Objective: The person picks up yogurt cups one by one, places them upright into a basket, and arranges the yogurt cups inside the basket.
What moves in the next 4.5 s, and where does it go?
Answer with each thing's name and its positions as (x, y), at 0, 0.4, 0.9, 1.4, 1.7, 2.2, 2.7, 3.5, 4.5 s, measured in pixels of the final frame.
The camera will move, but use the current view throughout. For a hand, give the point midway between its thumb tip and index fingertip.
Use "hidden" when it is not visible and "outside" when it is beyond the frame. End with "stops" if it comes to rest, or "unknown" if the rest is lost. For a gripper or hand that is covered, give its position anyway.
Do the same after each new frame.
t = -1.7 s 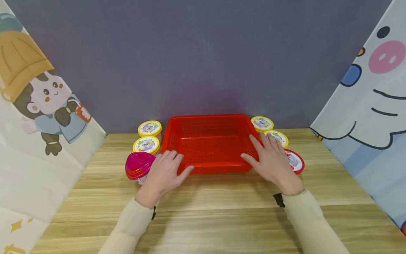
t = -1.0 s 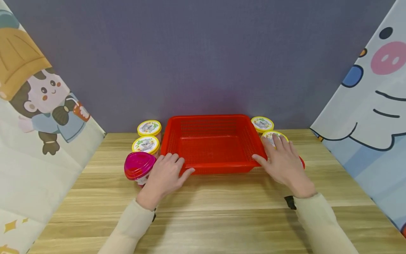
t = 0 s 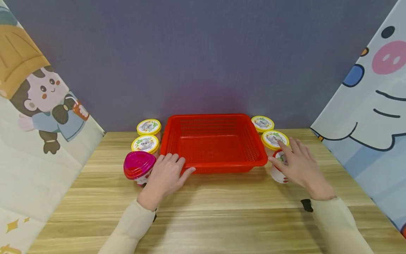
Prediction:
yogurt cup with red-rimmed lid: (286, 166) (286, 166) (286, 166) (286, 166) (286, 167) (285, 168) (285, 168) (286, 164) (285, 148)
right hand: (277, 151) (277, 155) (275, 155) (275, 159) (276, 161) (274, 162) (275, 161) (277, 157) (276, 141)

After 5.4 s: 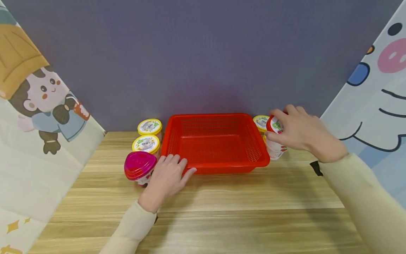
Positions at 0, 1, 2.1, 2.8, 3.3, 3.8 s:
yogurt cup with red-rimmed lid: (280, 132) (254, 125) (240, 121) (233, 125) (232, 127) (232, 131)
right hand: (273, 125) (245, 118) (233, 113) (226, 117) (225, 119) (224, 123)

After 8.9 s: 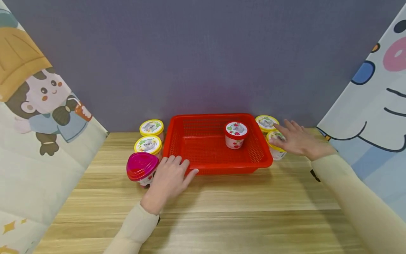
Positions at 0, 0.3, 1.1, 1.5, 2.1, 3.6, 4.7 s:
yogurt cup with yellow-rimmed lid: (278, 145) (278, 145) (278, 145) (279, 145) (280, 148) (281, 149) (287, 140)
right hand: (275, 133) (273, 135) (271, 136) (271, 137) (271, 140) (270, 143) (278, 134)

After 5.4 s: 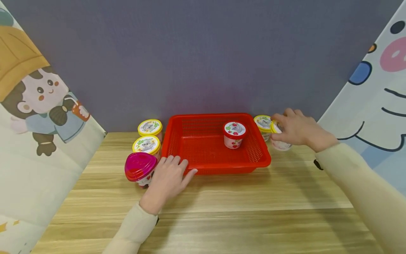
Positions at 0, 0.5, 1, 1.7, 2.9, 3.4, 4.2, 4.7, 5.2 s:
yogurt cup with yellow-rimmed lid: (284, 134) (277, 130) (266, 128) (253, 132) (241, 144) (240, 148) (241, 151) stops
right hand: (274, 128) (266, 123) (257, 123) (245, 127) (233, 142) (232, 145) (229, 150) stops

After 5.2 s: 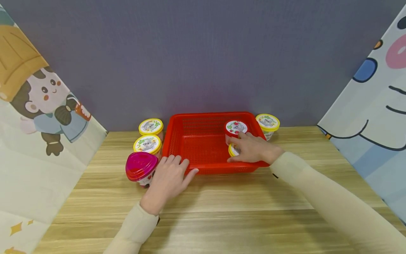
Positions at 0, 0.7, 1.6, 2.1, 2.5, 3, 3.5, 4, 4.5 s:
right hand: (228, 151) (228, 148) (232, 139) (237, 133) (243, 128) unknown

